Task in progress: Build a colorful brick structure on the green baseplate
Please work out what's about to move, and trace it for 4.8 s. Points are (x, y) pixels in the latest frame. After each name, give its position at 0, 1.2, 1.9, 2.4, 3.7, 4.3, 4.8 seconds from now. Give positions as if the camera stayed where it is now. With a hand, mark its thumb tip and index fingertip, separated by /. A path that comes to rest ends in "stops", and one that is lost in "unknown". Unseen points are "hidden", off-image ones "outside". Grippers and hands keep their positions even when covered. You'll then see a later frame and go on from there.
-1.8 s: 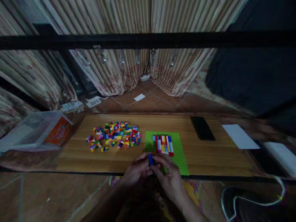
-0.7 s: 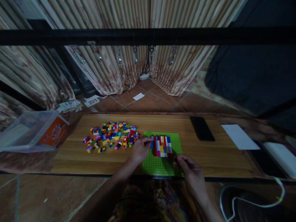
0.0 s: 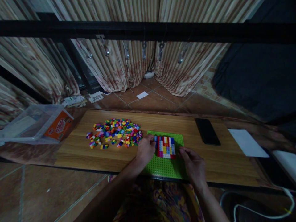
left hand: (154, 143)/(155, 138) (154, 144)/(156, 140) (106, 157)/(109, 153) (105, 152)/(108, 146) (91, 139)/(92, 131) (97, 143)/(98, 140) (99, 141)/(100, 139)
right hand: (181, 150)/(180, 149) (177, 152)/(175, 148) (133, 157)/(131, 154) (121, 141)/(120, 137) (122, 143)/(119, 143) (124, 147)/(121, 146) (127, 153)/(122, 152)

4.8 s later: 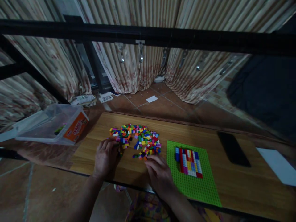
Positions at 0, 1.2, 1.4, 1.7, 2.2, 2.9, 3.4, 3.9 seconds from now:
lime green brick: (119, 152) (176, 161) (177, 162) (177, 162) hidden hidden hidden hidden
left hand: (117, 147)/(118, 145) (175, 167)/(178, 158) (175, 169)/(178, 155) (176, 169)/(177, 154) (177, 167)/(183, 154) (174, 161)/(172, 152) (177, 164)/(178, 167) (177, 165)/(178, 163)
right hand: (149, 165)/(144, 164) (218, 192)/(211, 184) (219, 192)/(212, 184) (219, 189)/(212, 182) (216, 187)/(210, 180) (211, 172)/(207, 167) (201, 167)/(198, 162) (200, 167)/(196, 163)

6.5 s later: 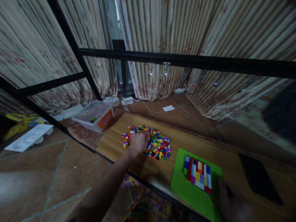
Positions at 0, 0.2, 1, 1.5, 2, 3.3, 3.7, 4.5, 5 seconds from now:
small purple brick: hidden (148, 138) (168, 181) (174, 194) hidden (191, 174) (188, 179) (187, 176) (187, 175)
small orange brick: hidden hidden (166, 180) (171, 191) hidden (178, 179) hidden hidden hidden
left hand: (148, 138)/(149, 138) (146, 137)/(147, 139) (169, 180)/(169, 184) (171, 189)/(171, 191) (178, 184)/(181, 173) (179, 177)/(183, 179) (190, 178)/(186, 189) (146, 145)/(146, 142) (175, 173)/(177, 169)
right hand: (220, 184)/(221, 182) (220, 184)/(220, 183) (170, 186)/(164, 179) (179, 194)/(172, 186) (187, 176)/(182, 171) (192, 177)/(191, 171) (188, 184)/(187, 176) (189, 178)/(185, 176) (210, 188)/(208, 181)

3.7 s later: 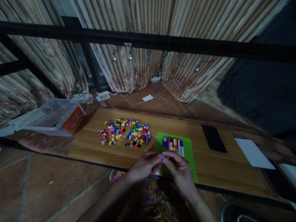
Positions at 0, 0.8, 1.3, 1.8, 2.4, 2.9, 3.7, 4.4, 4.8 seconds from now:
green baseplate with brick structure: (175, 155) (175, 155) (175, 155) (175, 155) (175, 155) (175, 155) (177, 155) (182, 159) (173, 153)
left hand: (164, 155)/(162, 165) (126, 137)/(126, 135) (154, 156)/(156, 151) (162, 151)/(161, 155) (162, 151)/(162, 155) (161, 150)/(161, 155) (132, 165)/(134, 168) (129, 163)/(130, 167) (128, 150)/(131, 144)
right hand: (164, 161)/(162, 154) (166, 156)/(163, 155) (182, 158)/(181, 153) (194, 160)/(192, 157) (185, 157)/(181, 157) (186, 157)/(181, 157) (168, 154)/(185, 143) (179, 163)/(179, 141) (175, 161)/(166, 140)

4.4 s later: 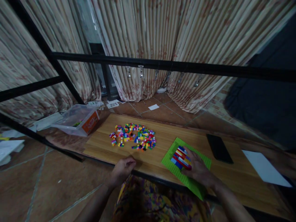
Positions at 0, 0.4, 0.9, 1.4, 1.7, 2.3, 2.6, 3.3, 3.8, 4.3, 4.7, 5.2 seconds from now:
green baseplate with brick structure: (186, 165) (177, 158) stops
dark green brick: hidden hidden hidden (138, 135) (137, 137) (171, 170) (180, 171) (176, 168) (177, 168) (178, 168) (174, 162) (176, 163)
long red brick: hidden hidden hidden hidden (171, 159) (171, 159) (171, 159) (171, 159) (171, 159) (171, 160) (152, 152) (150, 151)
left hand: (136, 163)/(137, 168) (135, 151)/(138, 147) (132, 149)/(137, 145) (131, 148)/(135, 146) (132, 148)/(135, 145) (150, 165)/(152, 160) (155, 165)/(158, 161) (166, 159)/(167, 159) (165, 158)/(166, 159) (165, 158)/(166, 158) (150, 155)/(151, 155) (153, 159)/(154, 155)
right hand: (183, 169)/(184, 148) (179, 167)/(170, 145) (155, 148)/(152, 143) (136, 135)/(138, 133) (134, 137)/(134, 136) (171, 172)/(169, 167) (182, 175)/(183, 172) (177, 171)/(178, 168) (179, 171)/(179, 168) (180, 170)/(180, 168) (175, 166)/(176, 164) (176, 168)/(178, 167)

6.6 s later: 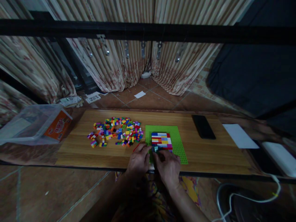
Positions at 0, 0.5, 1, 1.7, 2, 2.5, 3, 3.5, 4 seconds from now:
long red brick: (137, 147) (137, 147) (137, 147) (137, 147) (137, 147) (138, 147) (138, 147) (150, 151) (154, 155)
left hand: (148, 155)/(153, 147) (151, 154)/(154, 147) (156, 152)/(158, 147) (156, 152)/(159, 149) (156, 152)/(159, 151) (145, 152)/(147, 145) (137, 151)/(139, 147) (151, 155)/(152, 156) (157, 158)/(155, 157)
right hand: (156, 154)/(159, 154) (162, 156)/(163, 154) (171, 155)/(169, 154) (169, 155)/(166, 153) (168, 155)/(165, 154) (176, 160)/(173, 157) (173, 165)/(171, 161) (168, 164)/(166, 160) (157, 164)/(156, 157)

